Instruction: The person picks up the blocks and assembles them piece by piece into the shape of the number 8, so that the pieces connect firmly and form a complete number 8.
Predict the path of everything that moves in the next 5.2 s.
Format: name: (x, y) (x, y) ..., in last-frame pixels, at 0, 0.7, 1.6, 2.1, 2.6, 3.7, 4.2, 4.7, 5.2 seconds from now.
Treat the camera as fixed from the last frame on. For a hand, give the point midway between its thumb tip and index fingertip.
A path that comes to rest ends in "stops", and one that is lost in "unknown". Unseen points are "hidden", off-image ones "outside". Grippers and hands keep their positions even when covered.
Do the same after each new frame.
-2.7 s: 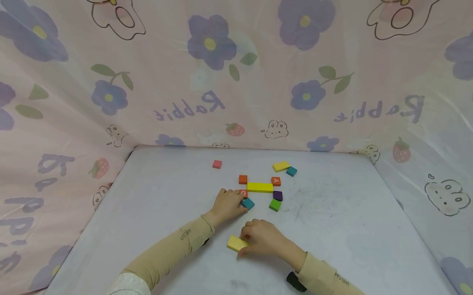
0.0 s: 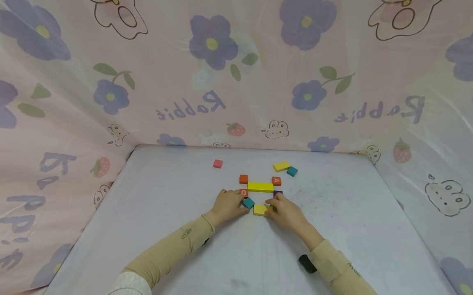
teal square block: (292, 171) (292, 171) (291, 171) (290, 171) (287, 171) (272, 173) stops
right hand: (268, 210) (286, 186) (299, 172) (298, 173) (296, 173) (281, 172) stops

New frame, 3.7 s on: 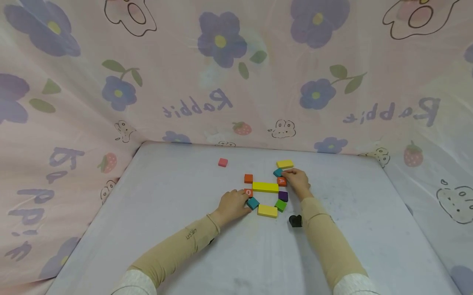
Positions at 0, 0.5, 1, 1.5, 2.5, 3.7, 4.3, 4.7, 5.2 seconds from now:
pink square block: (222, 162) (222, 162) (222, 162) (222, 162) (222, 162) (224, 162) (225, 163) (234, 164) (249, 168)
left hand: (252, 206) (252, 206) (251, 207) (251, 207) (235, 173) (222, 165) (222, 164) (233, 165) (247, 169)

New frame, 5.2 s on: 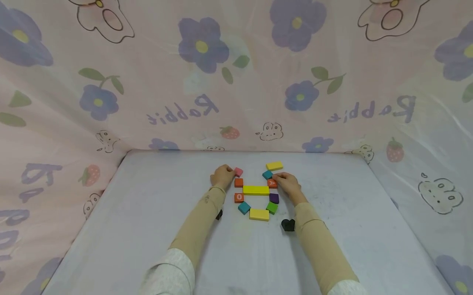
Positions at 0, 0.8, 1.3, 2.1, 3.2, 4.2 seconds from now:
yellow rectangular block: (274, 166) (274, 166) (274, 166) (269, 165) (254, 167) (255, 170)
right hand: (277, 176) (280, 174) (284, 170) (277, 171) (265, 172) (265, 173)

